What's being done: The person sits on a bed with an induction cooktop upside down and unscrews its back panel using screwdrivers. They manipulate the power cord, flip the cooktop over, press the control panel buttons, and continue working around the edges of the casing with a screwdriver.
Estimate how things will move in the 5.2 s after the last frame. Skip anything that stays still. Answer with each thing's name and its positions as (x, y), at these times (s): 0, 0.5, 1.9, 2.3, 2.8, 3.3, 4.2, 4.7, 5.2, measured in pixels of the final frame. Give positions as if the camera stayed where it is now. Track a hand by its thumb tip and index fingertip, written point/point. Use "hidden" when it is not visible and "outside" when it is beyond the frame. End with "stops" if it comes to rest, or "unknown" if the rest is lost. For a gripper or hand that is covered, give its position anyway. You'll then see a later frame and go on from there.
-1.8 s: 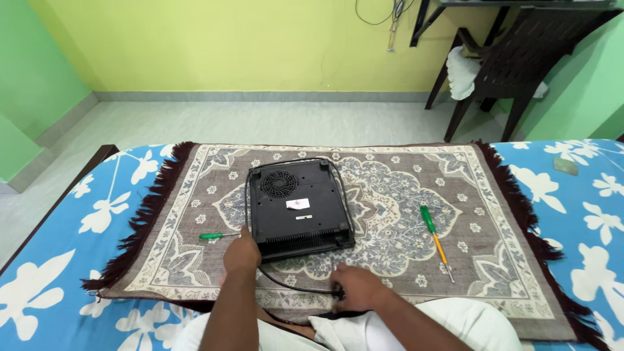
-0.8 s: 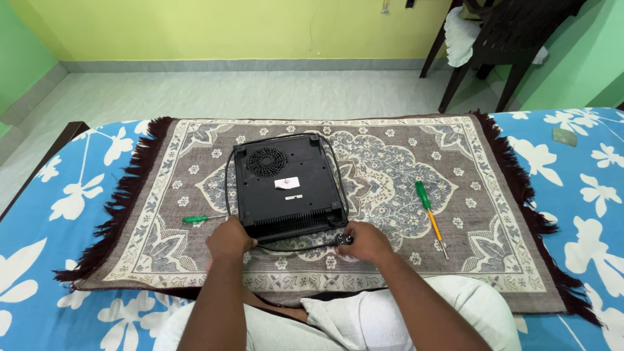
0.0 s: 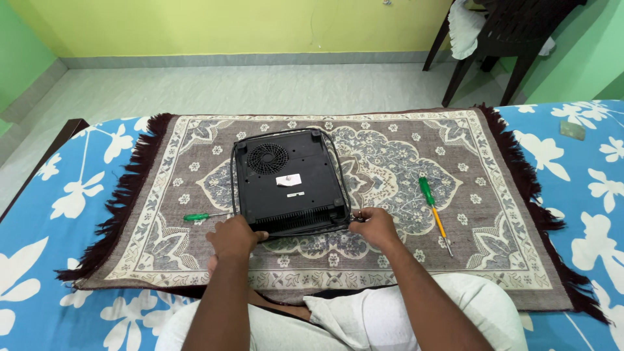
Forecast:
black induction cooktop: (290, 184) (290, 184) (289, 183) (290, 184) (296, 178) (323, 178) (323, 179) (323, 179) (332, 204)
black power cord with plug: (312, 232) (307, 235) (306, 233) (306, 234) (308, 217) (333, 172) (334, 142) (333, 134) (336, 120)
left hand: (268, 238)/(246, 233) (267, 239)/(245, 233) (256, 205)/(223, 204) (245, 200)/(226, 210) (217, 185)/(229, 202) (213, 187)/(233, 182) (252, 171)/(226, 149) (257, 175)/(253, 161) (264, 165)/(262, 176)
right hand: (351, 227)/(356, 216) (348, 223)/(351, 206) (343, 213)/(353, 198) (354, 198)/(352, 201) (399, 178)/(363, 196) (437, 179)/(403, 186) (394, 183)/(406, 160) (394, 184)/(389, 167) (400, 164)/(395, 178)

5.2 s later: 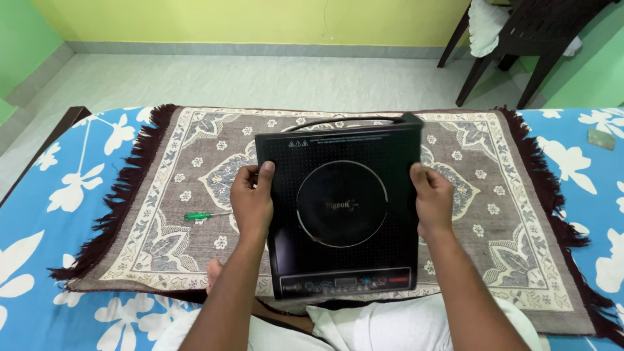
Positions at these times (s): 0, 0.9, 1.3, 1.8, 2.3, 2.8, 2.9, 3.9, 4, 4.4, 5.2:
black power cord with plug: (349, 119) hidden hidden (273, 194) stops
left hand: (270, 164)/(268, 174) (286, 182)/(277, 165) (306, 196)/(286, 173) (281, 222)/(273, 196) (265, 211)/(258, 199) (275, 210)/(270, 198) (275, 212)/(270, 199) (269, 219)/(270, 208) (267, 220)/(268, 210) (264, 223)/(265, 213) (273, 221)/(271, 210)
right hand: (415, 168)/(408, 182) (392, 183)/(391, 172) (363, 199)/(385, 173) (358, 233)/(365, 211) (352, 247)/(373, 227) (323, 250)/(358, 230) (313, 252)/(348, 229) (399, 204)/(394, 206) (403, 201)/(401, 204) (403, 196)/(399, 202) (410, 206)/(421, 195)

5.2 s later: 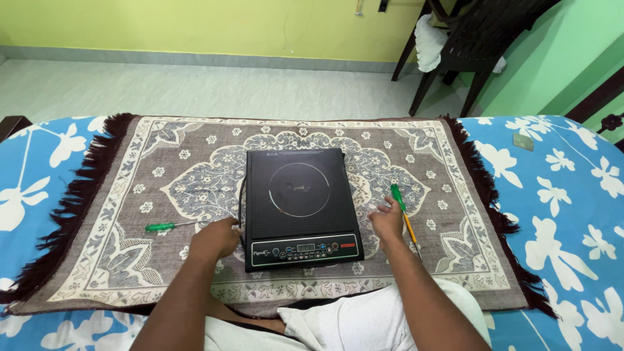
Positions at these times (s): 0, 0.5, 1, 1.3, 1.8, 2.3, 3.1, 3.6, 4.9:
small green-handled screwdriver: (170, 225) (170, 225) (170, 225) (170, 225) (170, 225) (170, 225) (156, 230) (273, 210) (294, 216)
long green and yellow screwdriver: (405, 214) (405, 214) (405, 214) (405, 214) (405, 214) (393, 214) stops
left hand: (239, 230)/(236, 220) (275, 247)/(252, 214) (269, 251)/(254, 215) (270, 259)/(253, 219) (256, 231)/(252, 214) (253, 230)/(243, 213) (187, 231)/(185, 220) (265, 199)/(264, 200) (284, 204)/(290, 207)
right hand: (370, 209)/(379, 198) (324, 232)/(354, 200) (296, 204)/(324, 169) (247, 201)/(258, 171) (338, 213)/(346, 216) (389, 222)/(399, 209) (390, 208)/(403, 191) (331, 217)/(329, 207) (303, 229)/(290, 214)

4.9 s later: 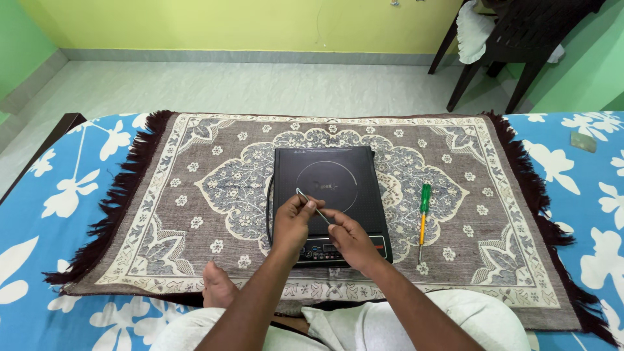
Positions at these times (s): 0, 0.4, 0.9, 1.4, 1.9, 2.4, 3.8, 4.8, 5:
small green-handled screwdriver: (323, 215) (321, 215) (342, 216) (342, 218) (339, 218) (342, 222) (368, 233) (356, 240) (368, 236)
left hand: (313, 202)/(318, 205) (300, 197)/(306, 197) (313, 211)/(322, 207) (317, 218)/(327, 215) (313, 213)/(312, 212) (316, 216)/(318, 216) (287, 228)/(277, 212) (287, 228)/(277, 221) (286, 228)/(276, 220)
right hand: (330, 228)/(319, 212) (332, 228)/(319, 216) (341, 224)/(340, 213) (340, 225)/(339, 216) (339, 226)/(338, 214) (342, 224)/(337, 220) (371, 236)/(367, 230) (364, 244)/(363, 239) (370, 238)/(367, 233)

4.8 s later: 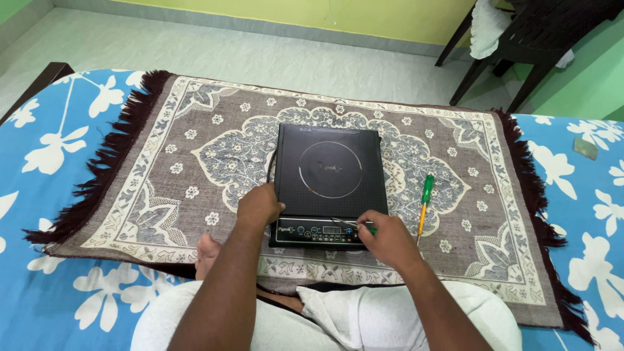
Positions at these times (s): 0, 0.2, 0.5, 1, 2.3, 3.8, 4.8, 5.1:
small green-handled screwdriver: (358, 224) (370, 221) (353, 223) (345, 222) (340, 223) (343, 222) (362, 221) (363, 221)
right hand: (362, 229)/(361, 224) (368, 224)/(365, 219) (358, 226)/(355, 222) (350, 225)/(347, 222) (348, 227)/(345, 221) (348, 225)/(345, 222) (365, 225)/(362, 222) (367, 224)/(364, 220)

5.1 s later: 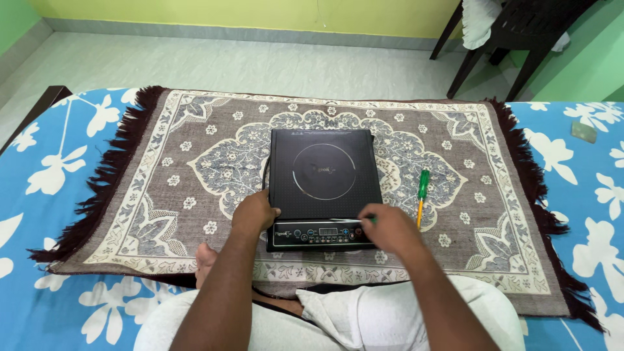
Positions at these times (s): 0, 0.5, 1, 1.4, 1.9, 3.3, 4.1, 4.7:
small green-handled screwdriver: (361, 220) (331, 222) (371, 221) (331, 223) (385, 199) (409, 198) (351, 227) (359, 243)
left hand: (279, 212)/(270, 197) (280, 212)/(270, 195) (279, 212)/(271, 196) (278, 212)/(269, 196) (279, 211)/(264, 204) (319, 234)/(320, 255) (266, 172)/(266, 171) (257, 188)/(251, 187)
right hand: (364, 223)/(362, 219) (336, 226)/(334, 222) (373, 223)/(370, 221) (336, 225)/(333, 222) (374, 224)/(390, 200) (398, 203)/(407, 188) (350, 248)/(365, 205) (363, 261)/(370, 210)

